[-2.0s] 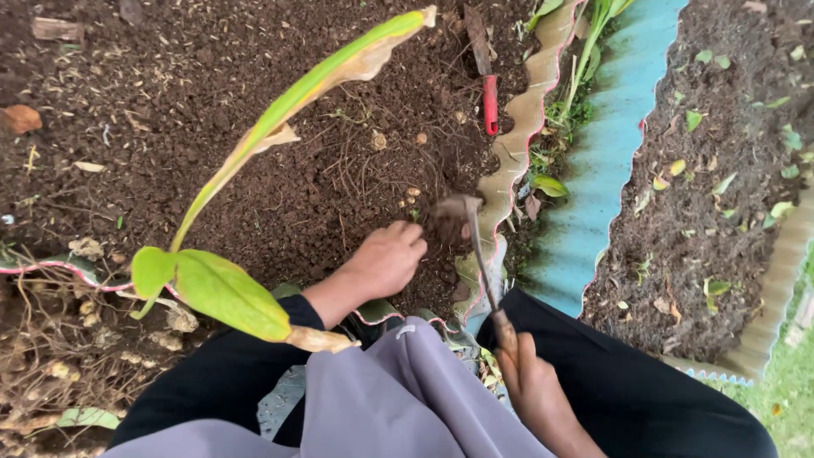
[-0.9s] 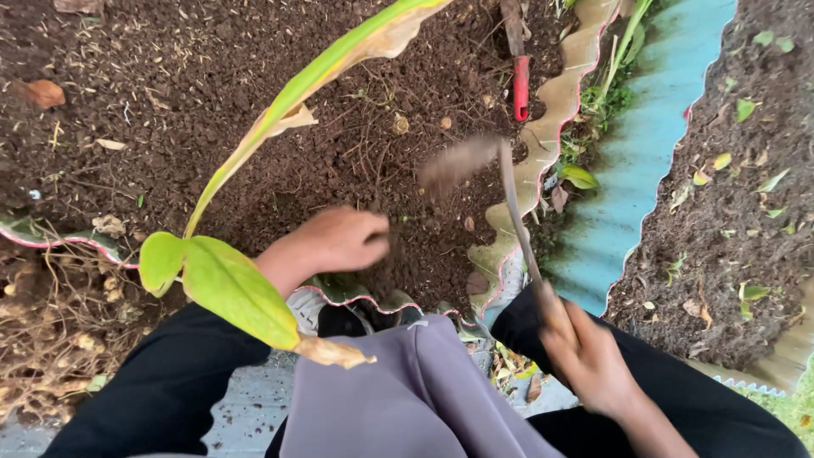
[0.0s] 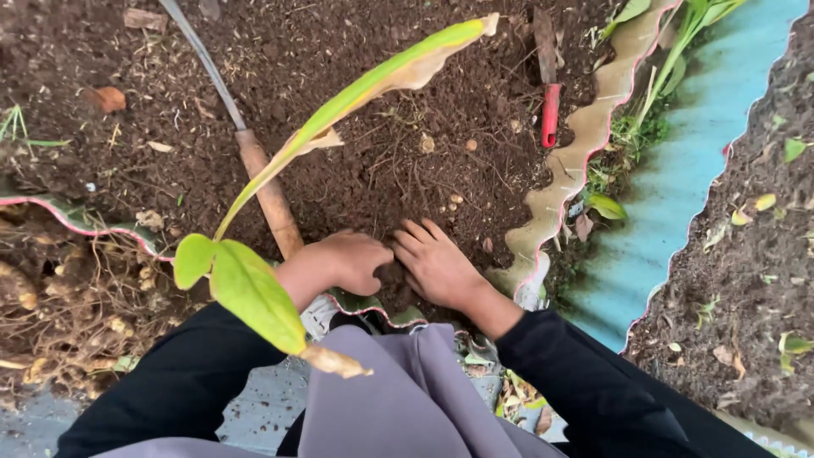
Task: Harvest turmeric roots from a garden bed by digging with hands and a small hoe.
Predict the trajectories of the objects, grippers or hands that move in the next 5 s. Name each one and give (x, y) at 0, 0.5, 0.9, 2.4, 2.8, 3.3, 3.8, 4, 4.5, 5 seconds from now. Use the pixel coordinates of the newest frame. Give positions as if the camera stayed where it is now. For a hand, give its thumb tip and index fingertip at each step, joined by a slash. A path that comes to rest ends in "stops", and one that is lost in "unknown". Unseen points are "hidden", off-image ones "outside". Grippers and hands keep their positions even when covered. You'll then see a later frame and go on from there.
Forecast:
trowel with red handle: (551, 80) (551, 80) (551, 80) (551, 80) (551, 80) (577, 69) (556, 77) (546, 81) stops
left hand: (372, 282)/(381, 258) (426, 179)/(417, 116) (420, 175)/(416, 134) (414, 191)/(417, 128) (407, 195)/(412, 140) (374, 206)/(384, 150) (320, 170)/(309, 46) (302, 220)/(282, 128) (326, 252)/(301, 179) (414, 315)/(403, 243)
right hand: (408, 276)/(398, 241) (436, 177)/(448, 138) (412, 188)/(426, 116) (460, 97)/(488, 36) (480, 89)/(486, 61) (567, 118)/(566, 102) outside outside (491, 138)/(482, 131) (413, 228)/(420, 203)

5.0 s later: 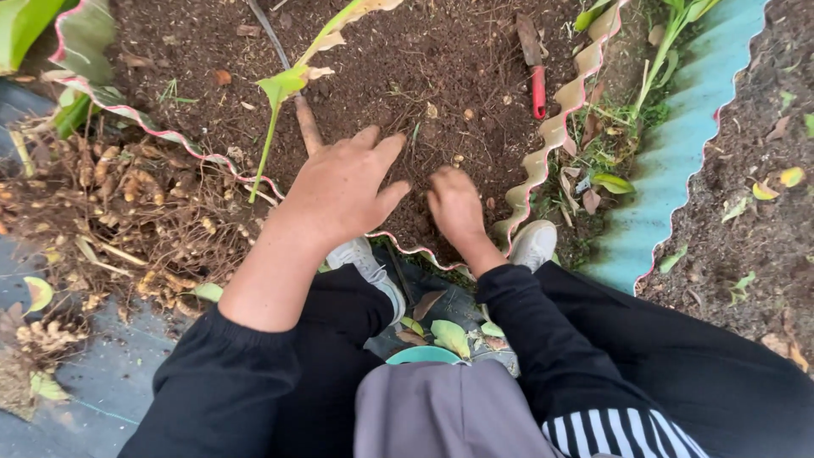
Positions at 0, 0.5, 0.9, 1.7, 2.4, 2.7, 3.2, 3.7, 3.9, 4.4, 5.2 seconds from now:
left hand: (403, 187)/(396, 137) (417, 210)/(413, 160) (413, 217)/(410, 169) (400, 214)/(396, 176) (400, 227)/(393, 183) (408, 221)/(401, 185) (406, 223)/(400, 194) (413, 231)/(406, 192) (415, 233)/(410, 190) (424, 235)/(419, 190) (429, 235)/(423, 189)
right hand: (431, 198)/(436, 177) (446, 235)/(454, 198) (446, 219)/(444, 214) (445, 230)/(434, 220) (451, 220)/(434, 183) (410, 223)/(397, 210) (421, 235)/(406, 228) (467, 221)/(485, 195) (448, 198)/(482, 162) (447, 184)/(481, 154) (461, 162)/(484, 153)

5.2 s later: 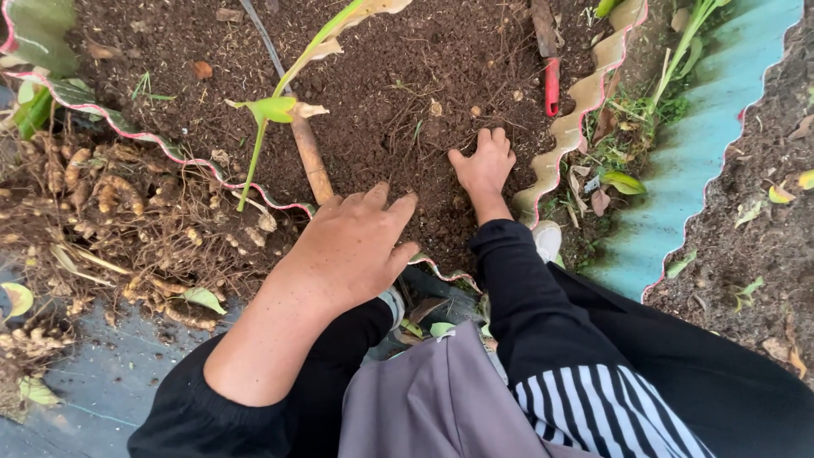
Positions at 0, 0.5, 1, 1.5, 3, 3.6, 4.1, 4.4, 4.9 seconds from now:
trowel with red handle: (549, 56) (549, 56) (549, 56) (549, 56) (557, 31) (524, 156) (520, 141) (550, 102) (509, 124)
left hand: (413, 248)/(408, 195) (416, 253)/(410, 200) (415, 250)/(413, 194) (414, 248)/(410, 191) (484, 114)/(488, 86) (486, 70)/(484, 67) (488, 80)/(482, 72) (491, 83)/(481, 75) (479, 71)/(472, 76)
right hand: (454, 151)/(479, 140) (412, 186)/(413, 172) (366, 192)/(371, 170) (470, 149)/(485, 136) (557, 52)/(570, 27) (520, 163)/(530, 141) (514, 151)/(521, 132) (547, 119)/(557, 96) (507, 132)/(514, 110)

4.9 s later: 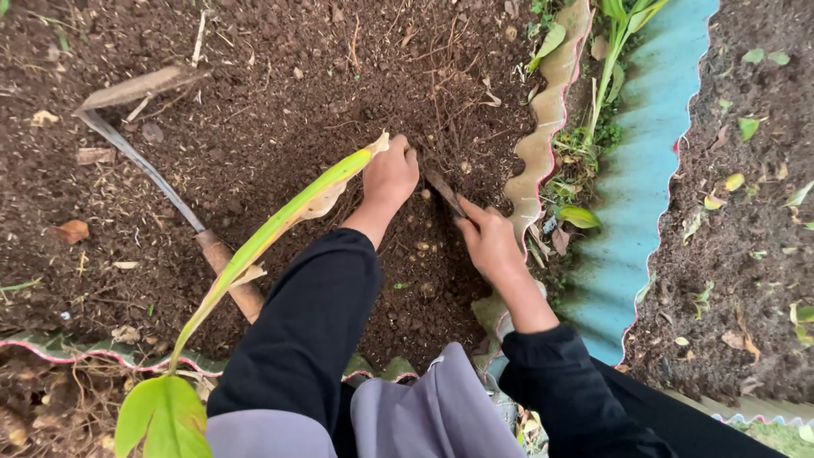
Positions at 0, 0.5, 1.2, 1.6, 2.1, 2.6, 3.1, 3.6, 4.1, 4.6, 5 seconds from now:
trowel with red handle: (459, 210) (385, 131) (474, 206) (470, 220) (480, 232) (479, 146) (475, 220) (478, 241) (457, 236) (465, 247) (473, 230)
left hand: (414, 153)/(407, 156) (374, 129)/(361, 117) (423, 214)/(415, 187) (421, 212)/(424, 187) (418, 205)/(424, 192) (454, 168)/(467, 143) (458, 169)/(470, 162) (450, 191)/(464, 137) (453, 189)/(458, 151) stops
right hand: (460, 222)/(462, 196) (416, 137)/(412, 120) (480, 203)/(487, 198) (493, 218)/(491, 209) (506, 219)/(500, 204) (502, 171)/(506, 148) (482, 225)/(492, 215) (477, 234)/(470, 243) (458, 228)/(461, 226) (458, 240)/(471, 224) (464, 227)/(458, 228)

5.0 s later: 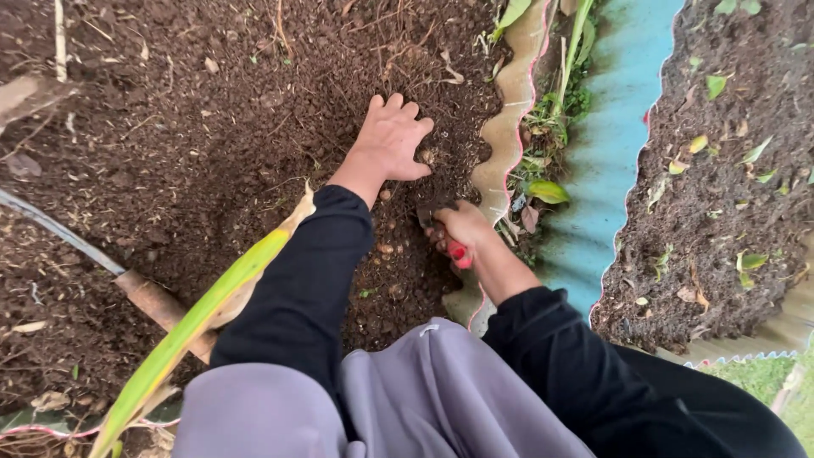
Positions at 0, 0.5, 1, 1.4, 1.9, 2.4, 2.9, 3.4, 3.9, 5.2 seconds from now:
trowel with red handle: (443, 235) (439, 256) (437, 256) (433, 240) (435, 246) (433, 252) (432, 248) (451, 216) (439, 215) (429, 248)
right hand: (436, 212)/(429, 212) (428, 223)/(440, 208) (428, 228)/(438, 215) (433, 209)/(432, 207) (421, 211)/(438, 198) (425, 224)/(435, 204) (427, 224)/(435, 207) (443, 224)/(454, 222) (437, 223)/(448, 218) (418, 224)/(419, 231)

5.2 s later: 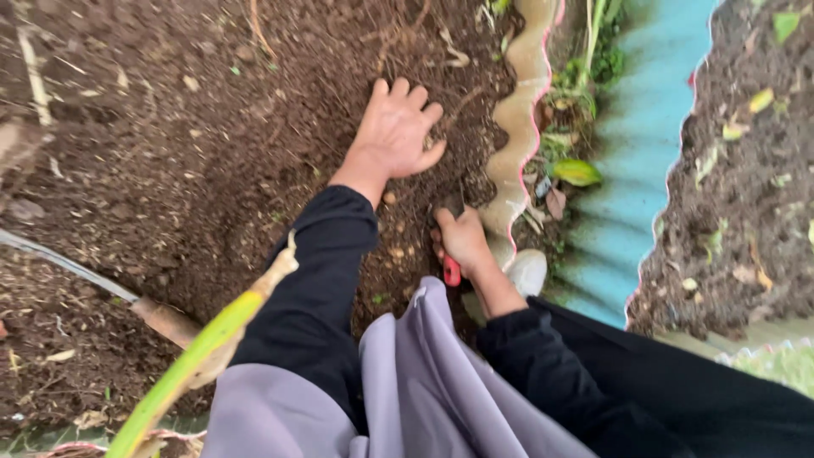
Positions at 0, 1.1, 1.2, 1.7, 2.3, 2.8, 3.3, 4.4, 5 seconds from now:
trowel with red handle: (450, 239) (438, 210) (439, 208) (436, 207) (438, 216) (438, 210) (431, 197) (445, 212) (439, 17)
left hand: (438, 145)/(426, 117) (439, 143)/(429, 112) (440, 144)/(429, 114) (435, 137)/(427, 116) (430, 139)/(423, 117) (438, 139)/(424, 113) (440, 154)/(417, 114) (414, 125)/(413, 105) (358, 152)/(344, 104)
right hand: (438, 214)/(439, 221) (432, 183)/(429, 193) (432, 180)/(428, 191) (431, 187)/(426, 199) (433, 189)/(426, 199) (435, 187)/(428, 191) (425, 175)/(422, 187) (442, 191)/(445, 204) (489, 87)/(473, 76)

